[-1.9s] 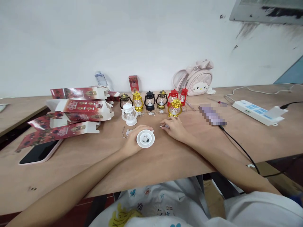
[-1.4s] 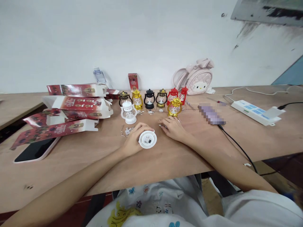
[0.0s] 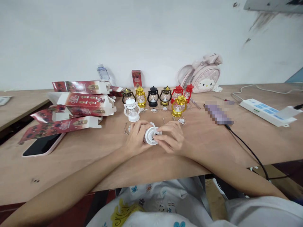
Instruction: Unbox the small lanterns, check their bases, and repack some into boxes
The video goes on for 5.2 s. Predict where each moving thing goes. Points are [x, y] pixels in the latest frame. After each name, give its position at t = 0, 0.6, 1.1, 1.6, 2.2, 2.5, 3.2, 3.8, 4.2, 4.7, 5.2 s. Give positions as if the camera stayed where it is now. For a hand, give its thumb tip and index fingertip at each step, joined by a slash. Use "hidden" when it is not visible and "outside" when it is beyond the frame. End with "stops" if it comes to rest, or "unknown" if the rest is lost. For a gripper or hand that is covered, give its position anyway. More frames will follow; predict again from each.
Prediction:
right hand: [158, 139]/[154, 140] [168, 124]/[165, 123] [170, 125]/[166, 125] [170, 123]/[169, 125] [166, 126]/[163, 125] [158, 138]/[157, 138] [167, 125]/[166, 126] [172, 125]/[171, 124] [170, 124]/[170, 125] [165, 129]/[161, 127] [159, 137]/[158, 138]

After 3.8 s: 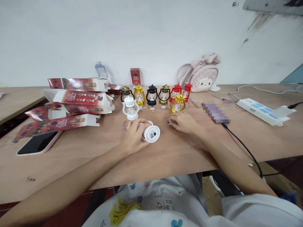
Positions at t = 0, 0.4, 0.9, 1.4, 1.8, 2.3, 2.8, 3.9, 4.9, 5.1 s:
small white battery cover: hidden hidden hidden [170, 122] [170, 122] [170, 122] [170, 122] [166, 117] [156, 133] [155, 132]
right hand: [171, 123]/[169, 122] [168, 123]/[168, 123] [163, 127]/[159, 126] [157, 135]/[156, 136] [156, 135]/[155, 137] [153, 140]/[149, 135] [173, 118]/[170, 117] [169, 116]/[170, 119] [160, 133]/[157, 133] [161, 135]/[156, 134]

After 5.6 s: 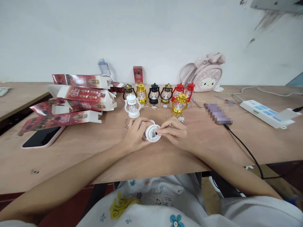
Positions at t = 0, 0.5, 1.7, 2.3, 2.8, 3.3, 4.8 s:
right hand: [162, 132]/[156, 133] [161, 131]/[157, 132] [162, 130]/[158, 133] [163, 129]/[158, 132] [158, 134]/[158, 133] [158, 133]/[157, 134] [156, 132]/[155, 125]

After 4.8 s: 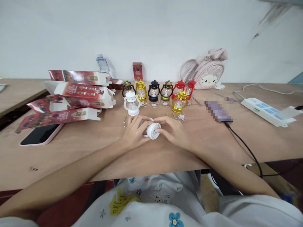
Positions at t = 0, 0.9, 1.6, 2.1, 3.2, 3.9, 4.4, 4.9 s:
right hand: [155, 130]/[154, 123] [157, 133]/[153, 125] [160, 130]/[152, 125] [166, 123]/[161, 118] [163, 128]/[158, 126] [162, 125]/[160, 127] [167, 123]/[160, 118] [160, 132]/[157, 133]

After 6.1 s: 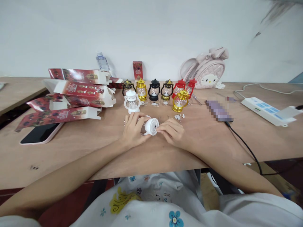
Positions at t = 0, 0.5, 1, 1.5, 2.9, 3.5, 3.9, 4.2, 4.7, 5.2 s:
white mini lantern: [150, 126] [151, 127] [144, 118] [143, 118] [148, 121] [148, 118] [148, 120] [148, 118] [148, 121] [147, 119]
thin wire lantern handle: hidden hidden [159, 120] [159, 120] [166, 119] [164, 121] [165, 117] [166, 114] [163, 117] [163, 118]
left hand: [154, 130]/[150, 120] [152, 130]/[151, 123] [145, 121]/[144, 109] [146, 122]/[144, 108] [144, 114]/[143, 114] [140, 110]/[144, 115] [141, 123]/[142, 114] [142, 124]/[141, 115] [143, 113]/[145, 118] [142, 112]/[145, 117]
right hand: [160, 131]/[155, 132] [160, 131]/[156, 134] [160, 129]/[159, 128] [161, 128]/[158, 129] [167, 116]/[166, 115] [161, 124]/[162, 122] [165, 114]/[165, 112] [166, 113]/[166, 112] [164, 119]/[163, 119] [167, 121]/[164, 122]

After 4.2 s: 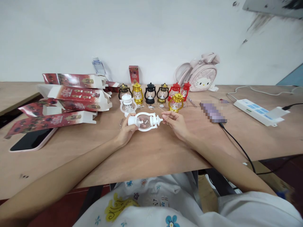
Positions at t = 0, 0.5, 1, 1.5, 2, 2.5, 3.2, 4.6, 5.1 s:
thin wire lantern handle: [161, 117] [158, 121] stops
left hand: [138, 127]/[137, 118] [139, 117]/[141, 121] [138, 115]/[142, 121] [137, 115]/[141, 120] [136, 114]/[138, 119] [139, 118]/[137, 117] [137, 117]/[136, 117] stops
right hand: [162, 116]/[162, 115] [160, 122]/[159, 122] [163, 124]/[159, 125] [163, 124]/[160, 126] [161, 125]/[161, 127] [161, 120]/[163, 119] [161, 123]/[159, 123] [161, 123]/[161, 126] [162, 126]/[161, 126]

